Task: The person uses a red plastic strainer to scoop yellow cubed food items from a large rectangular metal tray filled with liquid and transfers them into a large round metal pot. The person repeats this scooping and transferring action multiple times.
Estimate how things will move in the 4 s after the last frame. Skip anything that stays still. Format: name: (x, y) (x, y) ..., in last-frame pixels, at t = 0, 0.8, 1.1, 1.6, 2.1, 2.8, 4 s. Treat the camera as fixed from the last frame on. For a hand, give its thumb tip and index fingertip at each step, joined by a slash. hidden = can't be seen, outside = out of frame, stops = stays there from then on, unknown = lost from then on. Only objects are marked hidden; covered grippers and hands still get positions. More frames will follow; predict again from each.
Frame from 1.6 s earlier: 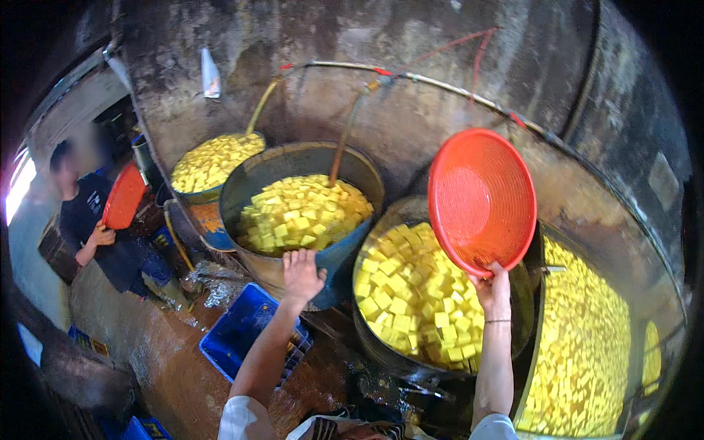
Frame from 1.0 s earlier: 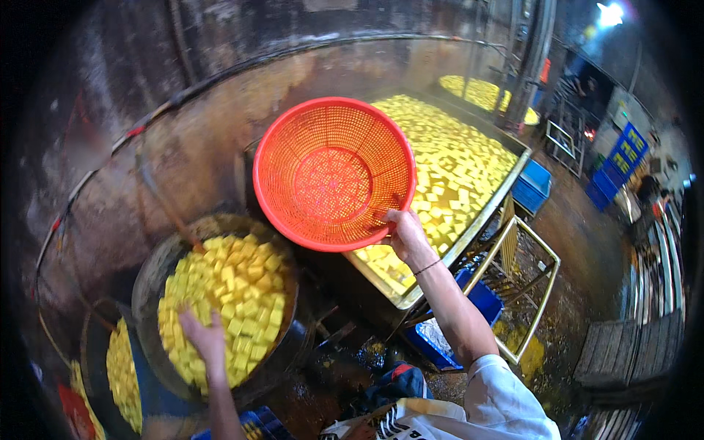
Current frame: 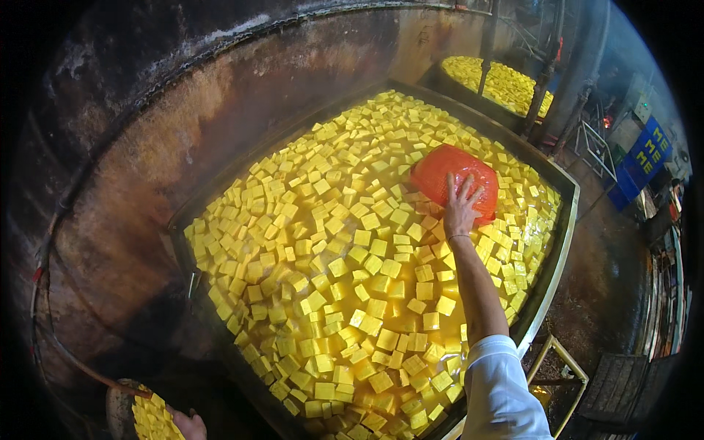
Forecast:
red plastic strainer: (454, 183) (446, 283) (443, 313) (417, 317) (407, 316) (399, 310) (420, 314)
batch of yellow tofu cubes: hidden hidden hidden hidden hidden (377, 316) (412, 310)
left hand: (190, 415)/(161, 404) (207, 401)/(173, 397) (211, 405)/(173, 398) (207, 405)/(171, 398) (205, 405)/(172, 399) (200, 405)/(168, 395) (383, 351)/(376, 347)
right hand: (458, 203)/(452, 175) (442, 301)/(453, 267) (425, 317)/(459, 288) (414, 304)/(428, 300) (422, 290)/(413, 272) (427, 295)/(430, 274) (470, 313)/(468, 289)

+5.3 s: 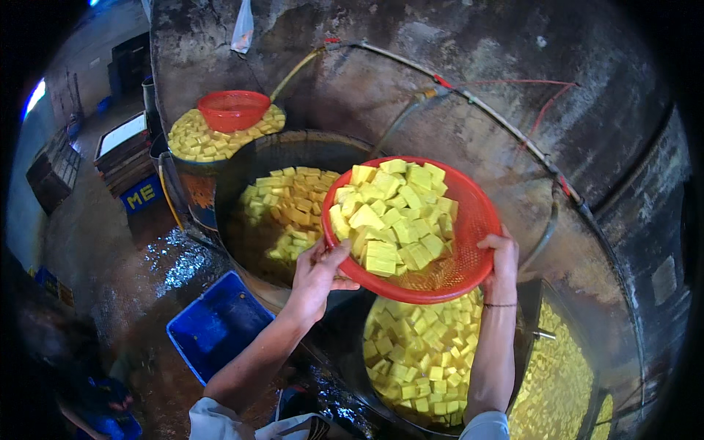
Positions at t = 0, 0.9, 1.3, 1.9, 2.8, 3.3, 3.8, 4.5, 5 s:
red plastic strainer: (412, 230) (376, 208) (369, 198) (450, 209) (318, 225) (321, 242) (322, 227) (501, 208) (558, 376)
batch of yellow tofu cubes: (394, 218) (356, 218) hidden hidden hidden hidden hidden hidden hidden
left hand: (347, 244)/(354, 246) (357, 267)/(369, 261) (382, 262)/(393, 254) (305, 288)/(300, 274) (270, 209)/(270, 203) (277, 239)/(271, 233) (275, 218)/(270, 224) (349, 312)/(337, 288) (438, 357)/(447, 334)
right hand: (484, 246)/(485, 217) (371, 164)/(365, 153) (316, 170)/(317, 170) (484, 259)/(487, 249) (372, 234)/(381, 226) (368, 252)/(384, 246) (375, 231)/(380, 227) (496, 282)/(498, 270) (530, 419)/(533, 411)

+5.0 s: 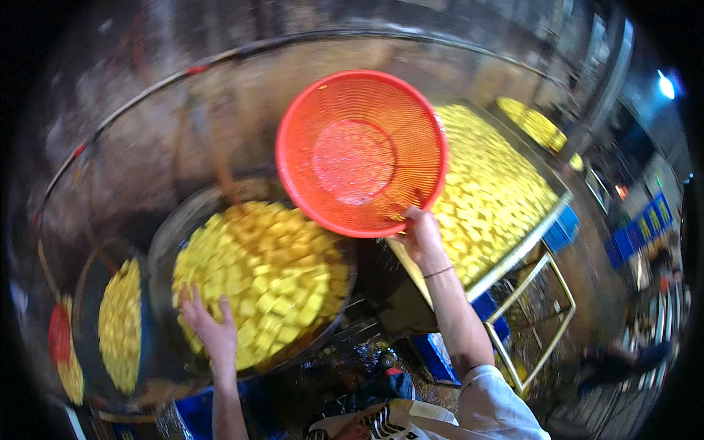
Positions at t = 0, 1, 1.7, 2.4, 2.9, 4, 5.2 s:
red plastic strainer: (362, 154) (490, 170) (478, 210) (454, 224) (450, 215) (445, 213) (424, 202)
batch of yellow tofu cubes: hidden hidden hidden hidden hidden (432, 211) (413, 201)
left hand: (222, 304)/(193, 287) (308, 243)/(281, 228) (330, 238)/(303, 228) (335, 237)/(306, 224) (316, 242)/(292, 227) (409, 227)/(394, 215) (407, 244)/(392, 232)
right hand: (404, 212)/(399, 203) (490, 183)/(491, 164) (468, 216)/(485, 201) (452, 214)/(458, 215) (461, 203)/(462, 192) (467, 215)/(470, 207) (475, 199)/(469, 178)

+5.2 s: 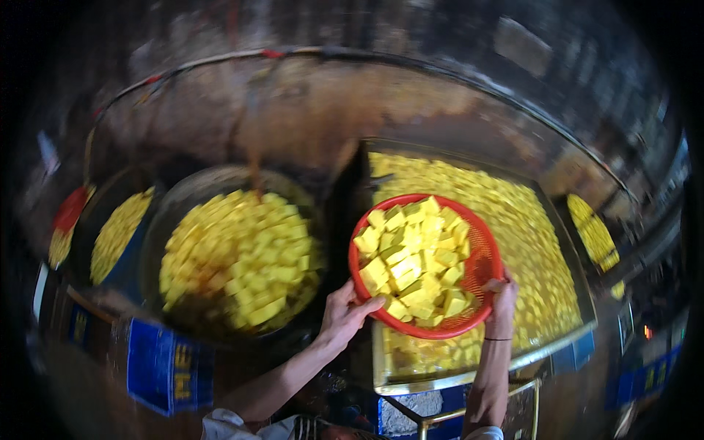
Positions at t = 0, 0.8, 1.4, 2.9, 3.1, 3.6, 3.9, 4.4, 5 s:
red plastic strainer: (426, 266) (263, 247) (263, 227) (237, 240) (249, 247) (242, 261) (241, 259) (338, 197) (540, 251)
batch of yellow tofu cubes: (415, 261) (253, 249) (226, 264) hidden hidden hidden hidden hidden hidden
left hand: (381, 299)/(374, 282) (225, 290)/(239, 295) (293, 301)/(291, 297) (170, 230)/(171, 229) (191, 236)/(191, 229) (195, 245)/(198, 237) (195, 241)/(198, 234) (219, 172)/(224, 154) (323, 255)/(320, 221)
right hand: (487, 287)/(491, 262) (307, 218)/(314, 194) (207, 210)/(210, 200) (301, 239)/(309, 222) (301, 249)/(313, 232) (289, 269)/(304, 258) (289, 262)/(304, 253) (413, 240)/(429, 234) (558, 276)/(567, 260)

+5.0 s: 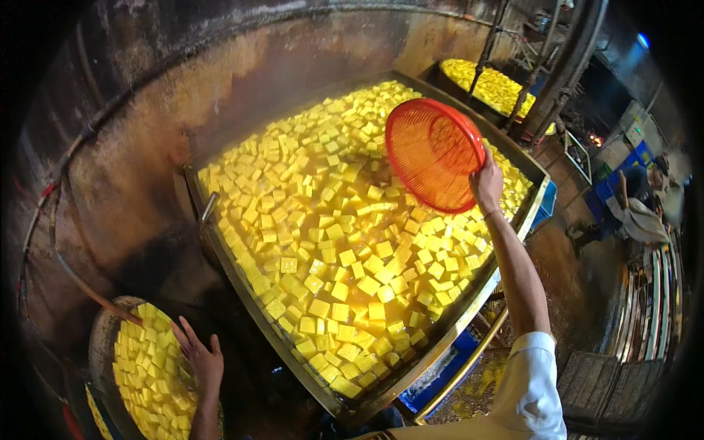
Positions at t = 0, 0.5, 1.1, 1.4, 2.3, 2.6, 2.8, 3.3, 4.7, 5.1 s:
red plastic strainer: (436, 155) (408, 196) (407, 254) (398, 268) (379, 248) (371, 244) (369, 243) (371, 252) (398, 262) (382, 262)
left hand: (210, 338)/(178, 317) (206, 326)/(177, 301) (231, 330)/(211, 302) (234, 330)/(217, 306) (216, 326)/(207, 313) (216, 325)/(207, 313) (215, 323)/(207, 312) (211, 323)/(204, 314) (207, 318)/(202, 311) (293, 316)/(279, 301)
right hand: (476, 172)/(479, 147) (426, 224)/(413, 196) (406, 273)/(424, 244) (396, 276)/(417, 254) (395, 227)/(391, 211) (387, 226)/(387, 211) (389, 229)/(392, 214) (408, 246)/(414, 230) (419, 246)/(425, 232) (425, 260)/(431, 247)

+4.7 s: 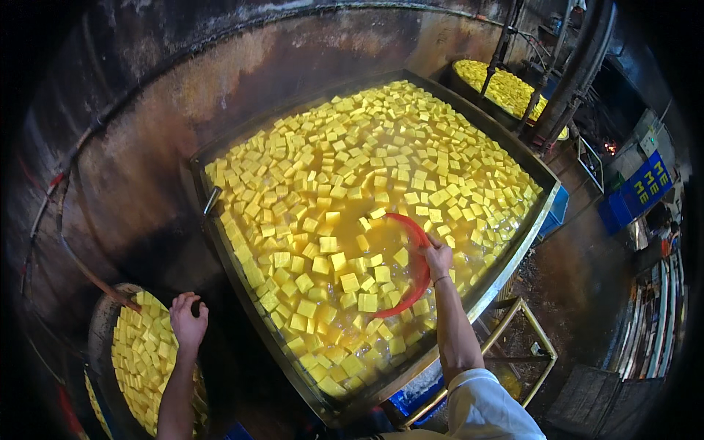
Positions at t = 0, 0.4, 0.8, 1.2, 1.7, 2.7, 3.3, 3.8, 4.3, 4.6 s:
red plastic strainer: (398, 265) (382, 265) (383, 264) (385, 273) (172, 352) (148, 353) (114, 339) (321, 388) (333, 373) (294, 374)
batch of yellow tofu cubes: (374, 275) (373, 262) (377, 260) (373, 268) (159, 351) (152, 362) hidden hidden hidden hidden
left hand: (201, 307)/(197, 301) (285, 312)/(273, 297) (341, 284)/(341, 288) (336, 304)/(338, 307) (161, 404)/(167, 396) (212, 392)/(208, 388) (181, 376)/(188, 369) (177, 439)/(164, 434) (174, 424)/(162, 416) (170, 416)/(159, 410)
right hand: (421, 250)/(428, 236) (426, 265)/(434, 252) (428, 269)/(430, 255) (443, 268)/(441, 242) (239, 323)/(221, 259) (102, 331)/(97, 314) (73, 344)/(57, 314) (383, 438)/(390, 415) (388, 426)/(401, 396) (354, 422)/(361, 391)

